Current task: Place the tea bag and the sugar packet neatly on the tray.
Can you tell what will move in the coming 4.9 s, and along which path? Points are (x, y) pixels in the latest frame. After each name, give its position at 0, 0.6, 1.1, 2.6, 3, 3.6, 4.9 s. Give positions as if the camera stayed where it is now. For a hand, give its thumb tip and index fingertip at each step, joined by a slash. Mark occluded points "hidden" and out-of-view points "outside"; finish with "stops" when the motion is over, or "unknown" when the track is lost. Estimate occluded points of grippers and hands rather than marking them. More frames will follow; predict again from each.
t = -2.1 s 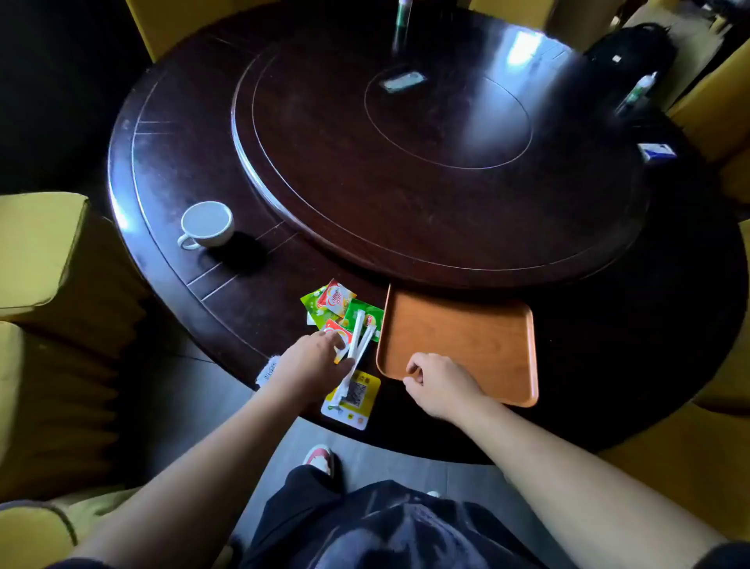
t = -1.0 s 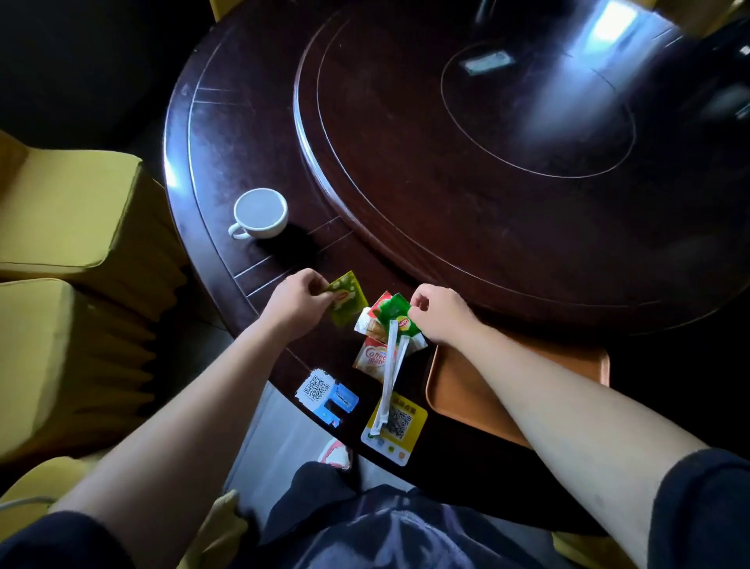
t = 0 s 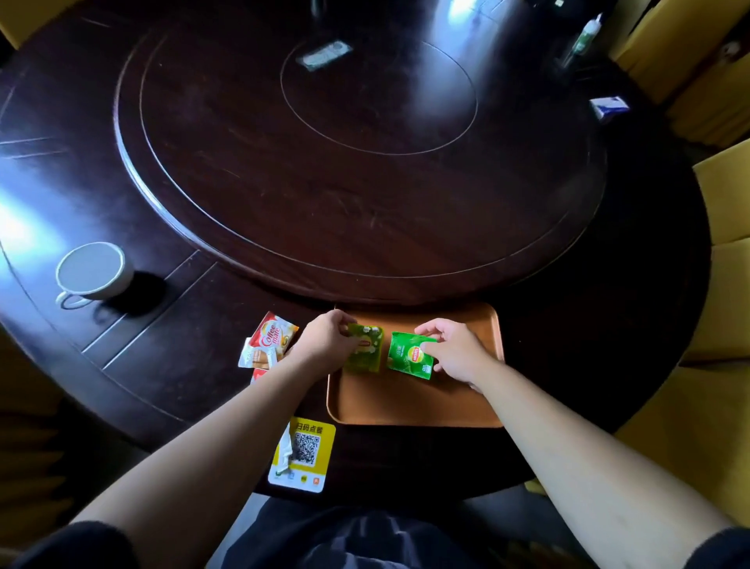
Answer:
light green tea bag: (364, 348) (363, 343) (356, 331) (356, 321) stops
dark green tea bag: (411, 354) (401, 348) (392, 343) (394, 327) stops
red and white creamer packet: (260, 374) (260, 374) (260, 374) (260, 374) (258, 384) (244, 383) (358, 374)
red and white creamer packet: (274, 333) (274, 333) (274, 333) (274, 333) (274, 335) (272, 330) (395, 376)
left hand: (357, 342)/(354, 326) (373, 395)/(372, 365) (367, 398)/(363, 357) (246, 366)/(235, 365) (275, 392)/(246, 381) (241, 381)/(232, 389) (349, 384)/(346, 362)
right hand: (426, 346)/(417, 334) (393, 353)/(416, 339) (390, 363)/(395, 335) (320, 342)/(314, 327) (285, 341)/(260, 310) (281, 323)/(278, 324) (398, 385)/(397, 365)

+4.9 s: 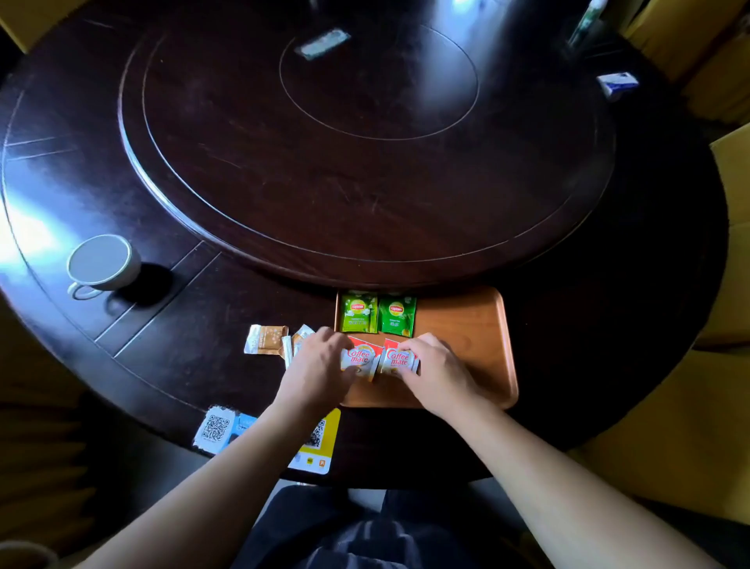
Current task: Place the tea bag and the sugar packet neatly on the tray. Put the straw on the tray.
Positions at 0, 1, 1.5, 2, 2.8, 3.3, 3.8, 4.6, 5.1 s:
red and white creamer packet: (398, 359) (393, 347) stops
brown sugar packet: (266, 340) (266, 340) (266, 340) (270, 339) (258, 337) (263, 315) (355, 370) (365, 381) (366, 383)
brown sugar packet: (301, 339) (301, 339) (301, 339) (301, 339) (294, 339) (320, 321) (396, 363) (397, 382) (396, 382)
left hand: (353, 367)/(349, 346) (361, 364)/(372, 355) (362, 368)/(369, 350) (258, 348)/(251, 325) (242, 339)/(238, 332) (248, 307)/(251, 299) (362, 351)/(354, 348) (370, 405)/(370, 398) (366, 416)/(368, 392)
right hand: (402, 368)/(401, 349) (402, 362)/(391, 344) (397, 361)/(391, 343) (339, 343)/(335, 326) (299, 341)/(298, 335) (332, 312)/(324, 313) (400, 354)/(398, 350) (401, 390)/(391, 367) (399, 391)/(393, 375)

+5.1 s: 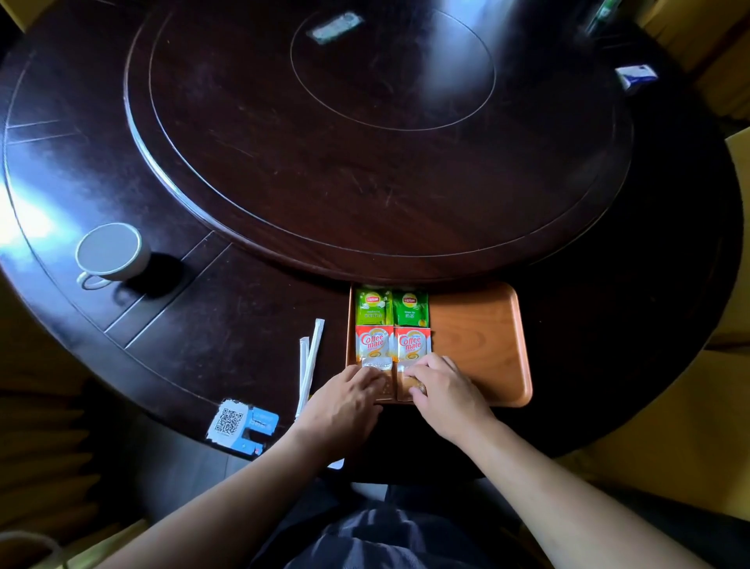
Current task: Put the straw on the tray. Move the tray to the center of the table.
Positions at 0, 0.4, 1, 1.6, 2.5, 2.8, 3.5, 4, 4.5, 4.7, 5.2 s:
paper-wrapped straw: (302, 381) (302, 381) (296, 363) (273, 357) (455, 334) (468, 341) (466, 345) (462, 348) (431, 199) stops
paper-wrapped straw: (312, 366) (312, 366) (250, 359) (241, 353) (488, 349) (506, 343) (496, 345) (488, 349) (451, 200) stops
brown rectangular tray: (438, 344) (438, 344) (438, 344) (438, 344) (438, 344) (438, 344) (438, 344) (438, 344) (438, 344) (438, 344) (418, 365)
left hand: (381, 412)/(382, 388) (351, 377)/(344, 372) (305, 378)/(297, 394) (291, 363)/(286, 375) (447, 342)/(452, 352) (461, 348)/(462, 356) (476, 365)/(480, 334) (476, 364)/(478, 338) (362, 332)/(351, 316) (354, 335)/(348, 320) (327, 359)/(328, 344)
right hand: (414, 387)/(407, 371) (388, 369)/(388, 352) (316, 366)/(318, 369) (285, 357)/(287, 362) (475, 341)/(471, 335) (494, 334)/(492, 328) (486, 341)/(486, 331) (488, 339)/(489, 329) (520, 335)/(528, 323) (520, 345)/(526, 330) (505, 373)/(506, 362)

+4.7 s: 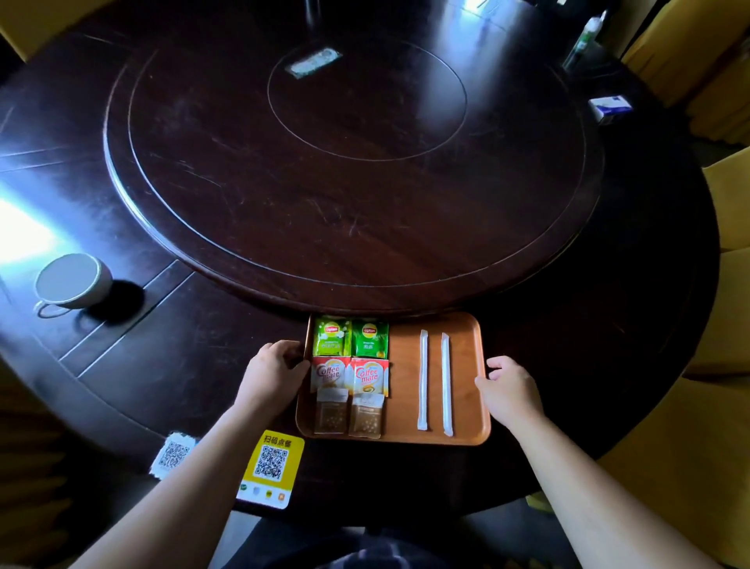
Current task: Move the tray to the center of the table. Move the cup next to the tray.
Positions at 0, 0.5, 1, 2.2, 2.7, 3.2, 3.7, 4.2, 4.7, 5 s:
brown rectangular tray: (394, 378) (371, 399) (314, 369) (368, 225) stops
white cup: (73, 283) (73, 283) (73, 283) (73, 283) (73, 283) (73, 283) (73, 283) (76, 282) (91, 254) (149, 200)
left hand: (308, 367)/(305, 350) (278, 392)/(280, 376) (207, 374)/(211, 359) (290, 217)/(296, 212) (297, 212)/(293, 210) (223, 281)/(217, 284) (65, 330)/(36, 329) (40, 304)/(40, 317) (62, 277)/(55, 282) (119, 217)/(113, 225)
right hand: (479, 379)/(487, 363) (462, 408)/(464, 396) (417, 370)/(418, 357) (444, 233)/(442, 229) (435, 226)/(444, 224) (356, 258)/(367, 253) (211, 281)/(211, 254) (226, 282)/(205, 253) (231, 285)/(206, 251) (233, 285)/(207, 251)

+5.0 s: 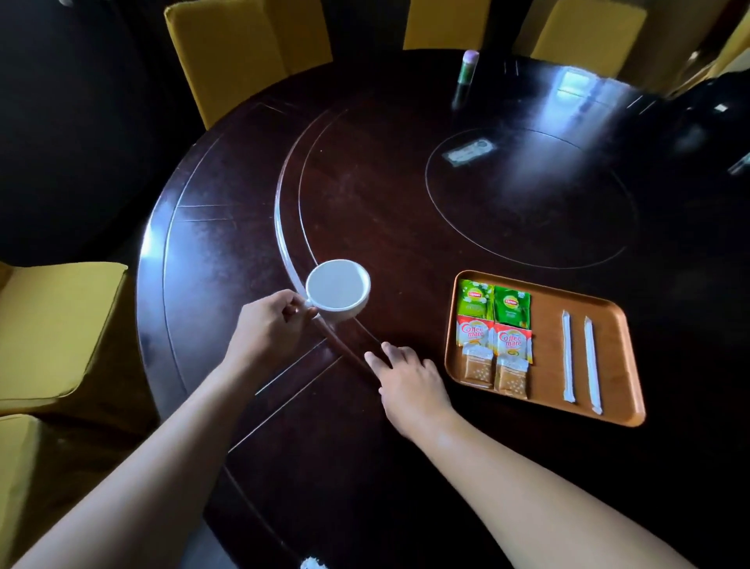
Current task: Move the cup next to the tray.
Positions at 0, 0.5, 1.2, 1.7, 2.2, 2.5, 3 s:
white cup: (337, 290) (411, 297) (415, 302) (418, 300) (422, 303) stops
left hand: (312, 307)/(306, 315) (385, 313)/(384, 317) (427, 334)/(379, 287) (439, 322)/(396, 278) (437, 319)/(377, 290) (426, 326)/(396, 314) (418, 341)/(400, 331)
right hand: (390, 386)/(371, 344) (390, 379)/(376, 345) (433, 422)/(431, 385) (461, 433)/(466, 407) (461, 434)/(465, 408) (460, 433)/(465, 407) (466, 436)/(466, 404)

